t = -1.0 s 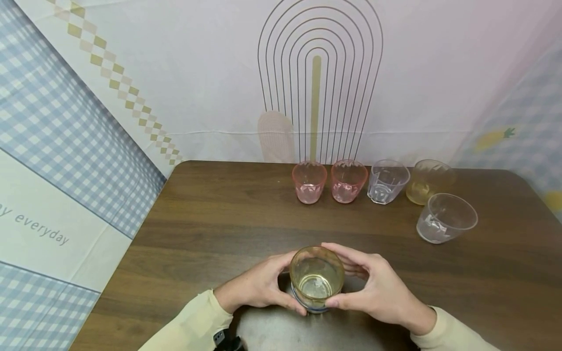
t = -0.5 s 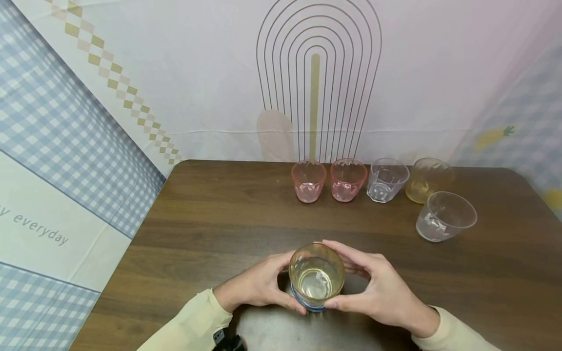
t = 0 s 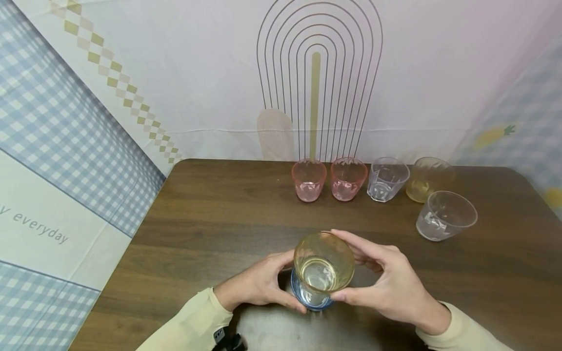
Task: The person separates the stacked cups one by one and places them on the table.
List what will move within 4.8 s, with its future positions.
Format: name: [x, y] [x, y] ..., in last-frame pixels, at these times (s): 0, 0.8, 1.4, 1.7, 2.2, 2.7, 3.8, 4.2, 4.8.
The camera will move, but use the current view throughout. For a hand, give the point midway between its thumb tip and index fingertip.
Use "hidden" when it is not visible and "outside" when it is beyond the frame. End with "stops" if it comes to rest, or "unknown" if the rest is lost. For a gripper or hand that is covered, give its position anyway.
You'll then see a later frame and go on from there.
yellow translucent plastic cup: [323, 264] [349, 243] [376, 227] [383, 223] [391, 217] [393, 216] stops
blue translucent plastic cup: [313, 289] [315, 284] [316, 284] [316, 284] [315, 284] [315, 284] [335, 235] [340, 222] [346, 215]
left hand: [314, 280] [313, 283] [313, 283] [313, 283] [312, 283] [313, 284] [334, 232] [339, 219] [345, 211]
right hand: [335, 264] [362, 243] [388, 225] [393, 218] [399, 213] [403, 210] stops

